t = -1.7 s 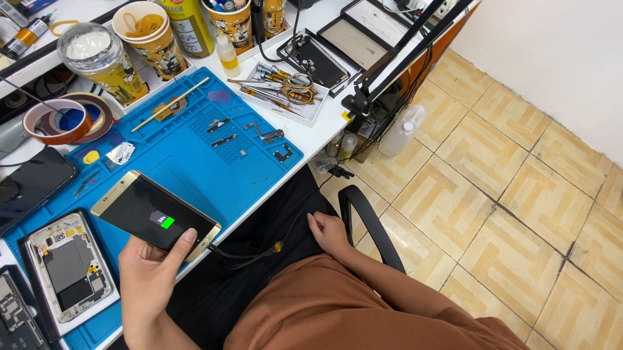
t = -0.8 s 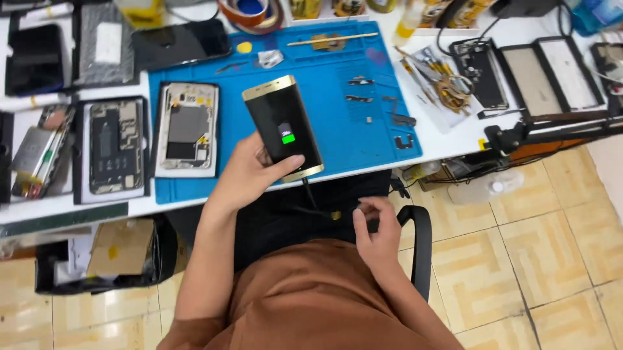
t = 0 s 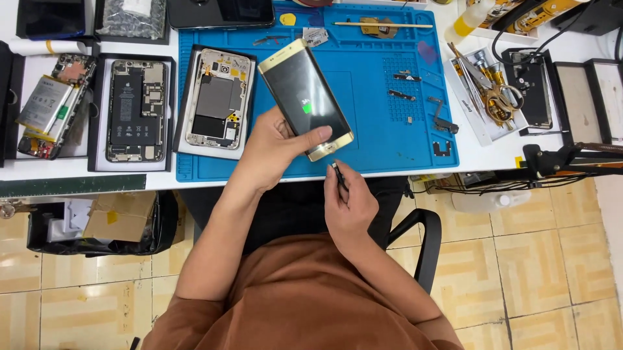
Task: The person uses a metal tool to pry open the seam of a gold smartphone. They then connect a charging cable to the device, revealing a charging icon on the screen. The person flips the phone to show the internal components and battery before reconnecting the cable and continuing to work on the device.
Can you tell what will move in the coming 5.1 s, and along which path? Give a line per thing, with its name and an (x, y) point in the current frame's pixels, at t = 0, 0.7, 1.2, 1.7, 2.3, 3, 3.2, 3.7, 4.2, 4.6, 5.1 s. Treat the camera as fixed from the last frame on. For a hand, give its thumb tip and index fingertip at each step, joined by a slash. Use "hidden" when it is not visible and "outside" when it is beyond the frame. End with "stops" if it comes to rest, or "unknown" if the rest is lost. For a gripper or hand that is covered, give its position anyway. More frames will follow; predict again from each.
gold smartphone: (305, 100) (307, 98) (305, 97) (305, 96) (304, 94) (299, 91) (299, 92) (312, 105) (320, 108) (325, 105) (323, 111)
black charging cable: (342, 179) (336, 166) (339, 164) (338, 164) (341, 162) (341, 156) (342, 158) (343, 184) (338, 183) (341, 181) (343, 188)
left hand: (331, 132)/(323, 108) (329, 129)/(323, 110) (329, 127)/(324, 108) (329, 127)/(324, 107) (334, 131)/(326, 107) (330, 128)/(326, 109) (330, 131)/(325, 110) (336, 146)/(333, 118) (342, 145)/(331, 125) (345, 144)/(337, 122) (345, 149)/(343, 125)
right hand: (332, 169)/(337, 163) (340, 166)/(336, 151) (340, 162)/(337, 147) (338, 163)/(337, 147) (341, 159)/(339, 150) (342, 151)/(338, 142) (341, 154)/(338, 145) (350, 233)/(347, 230) (378, 219)/(381, 237) (382, 217)/(386, 235) (369, 212)/(369, 230)

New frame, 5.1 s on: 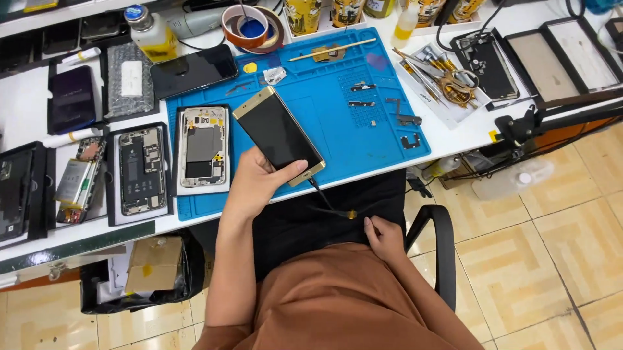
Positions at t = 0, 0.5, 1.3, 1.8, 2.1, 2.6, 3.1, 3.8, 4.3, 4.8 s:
left hand: (305, 164)/(300, 144) (308, 163)/(302, 153) (310, 165)/(304, 154) (309, 165)/(304, 153) (308, 166)/(303, 155) (307, 165)/(302, 153) (308, 162)/(301, 153) (301, 166)/(297, 143) (299, 169)/(295, 145) (307, 164)/(302, 159)

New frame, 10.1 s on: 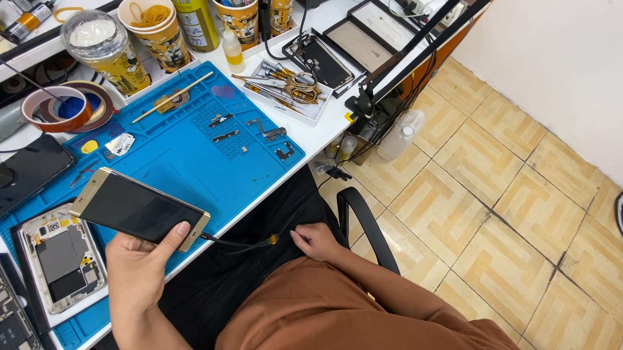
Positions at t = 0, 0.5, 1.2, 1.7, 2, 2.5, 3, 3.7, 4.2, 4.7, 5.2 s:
gold smartphone: (139, 209) (140, 208) (139, 206) (110, 214) (105, 215) (91, 218) (98, 216) (92, 217) (93, 214) (89, 214) (86, 217)
black charging cable: (228, 243) (228, 243) (228, 243) (228, 243) (214, 227) (220, 228) (202, 230) (198, 226) (199, 220) stops
left hand: (184, 226)/(178, 214) (186, 226)/(177, 212) (184, 223)/(179, 220) (156, 226)/(138, 204) (149, 227)/(133, 206) (129, 223)/(126, 206) (131, 226)/(134, 210) (128, 224)/(130, 209) (138, 221)/(133, 204) (132, 218)/(129, 202) (131, 220)/(126, 202)
right hand: (293, 234)/(306, 244) (292, 232)/(306, 243) (292, 231)/(306, 242) (224, 241)/(218, 231) (177, 240)/(175, 231) (179, 239)/(174, 233) (166, 245)/(152, 236) (167, 238)/(152, 232) (171, 227)/(156, 225) (168, 229)/(154, 226) (166, 229)/(155, 228)

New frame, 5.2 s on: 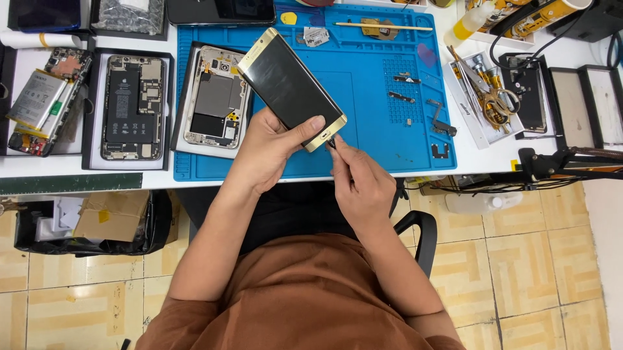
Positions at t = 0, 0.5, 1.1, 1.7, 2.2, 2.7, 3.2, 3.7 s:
gold smartphone: (291, 89) (293, 93) (304, 98) (313, 101) (315, 101) (314, 101) (304, 103) (306, 102)
black charging cable: (337, 152) (344, 162) (338, 169) (329, 168) stops
left hand: (326, 122)/(322, 101) (325, 125)/(319, 101) (332, 135)/(325, 102) (336, 137)/(331, 114) (338, 137)/(332, 110) (336, 138)/(331, 111) (327, 139)/(323, 111) (329, 138)/(326, 108)
right hand: (337, 150)/(335, 143) (334, 152)/(336, 141) (376, 165)/(365, 159) (385, 168)/(377, 160) (387, 168)/(377, 161) (387, 166)/(379, 161) (376, 164)/(363, 160) (372, 162)/(361, 160)

